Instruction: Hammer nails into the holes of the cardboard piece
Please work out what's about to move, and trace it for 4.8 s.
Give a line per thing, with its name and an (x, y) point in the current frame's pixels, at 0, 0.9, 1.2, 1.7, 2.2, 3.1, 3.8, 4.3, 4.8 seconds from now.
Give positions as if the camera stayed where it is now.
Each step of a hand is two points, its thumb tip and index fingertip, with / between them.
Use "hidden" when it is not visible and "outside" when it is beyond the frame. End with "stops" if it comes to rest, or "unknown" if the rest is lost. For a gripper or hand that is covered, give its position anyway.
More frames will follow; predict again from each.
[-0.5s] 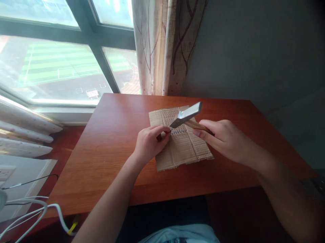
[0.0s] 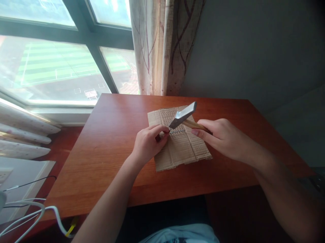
hammer with wooden handle: (194, 125) (192, 127) (189, 129) (186, 132) (191, 129) (196, 129) (213, 136) (202, 133) (200, 133)
left hand: (165, 135)/(167, 134) (166, 135)/(167, 129) (166, 135)/(168, 128) (165, 136)/(168, 126) (165, 136)/(169, 126) (166, 136)/(169, 129) (159, 129)/(161, 127) (158, 130)/(161, 128) (154, 129)/(157, 125)
right hand: (191, 132)/(206, 139) (188, 133)/(200, 142) (187, 135)/(197, 143) (185, 137)/(196, 145) (189, 135)/(200, 143) (193, 135)/(204, 143) (203, 126)/(206, 123) (195, 124)/(196, 125) (193, 123)/(197, 124)

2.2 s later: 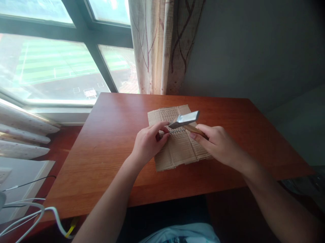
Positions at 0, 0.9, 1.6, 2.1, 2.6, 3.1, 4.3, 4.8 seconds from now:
hammer with wooden handle: (192, 129) (197, 128) (214, 136) (203, 132) (201, 132) (204, 135) stops
perforated cardboard piece with nails: (178, 137) (178, 137) (178, 137) (178, 137) (178, 137) (178, 137) (190, 128) (224, 118)
left hand: (166, 135)/(169, 125) (166, 135)/(169, 128) (159, 128)/(161, 126) (158, 129)/(162, 127) (154, 128)/(157, 125) (138, 118)/(141, 123) (175, 133)/(174, 126) (215, 122)/(212, 116)
right hand: (189, 135)/(201, 143) (194, 134)/(205, 143) (203, 125)/(206, 122) (196, 124)/(197, 124) (194, 122)/(197, 123) (212, 121)/(208, 130) (210, 133)/(200, 129) (240, 125)/(232, 125)

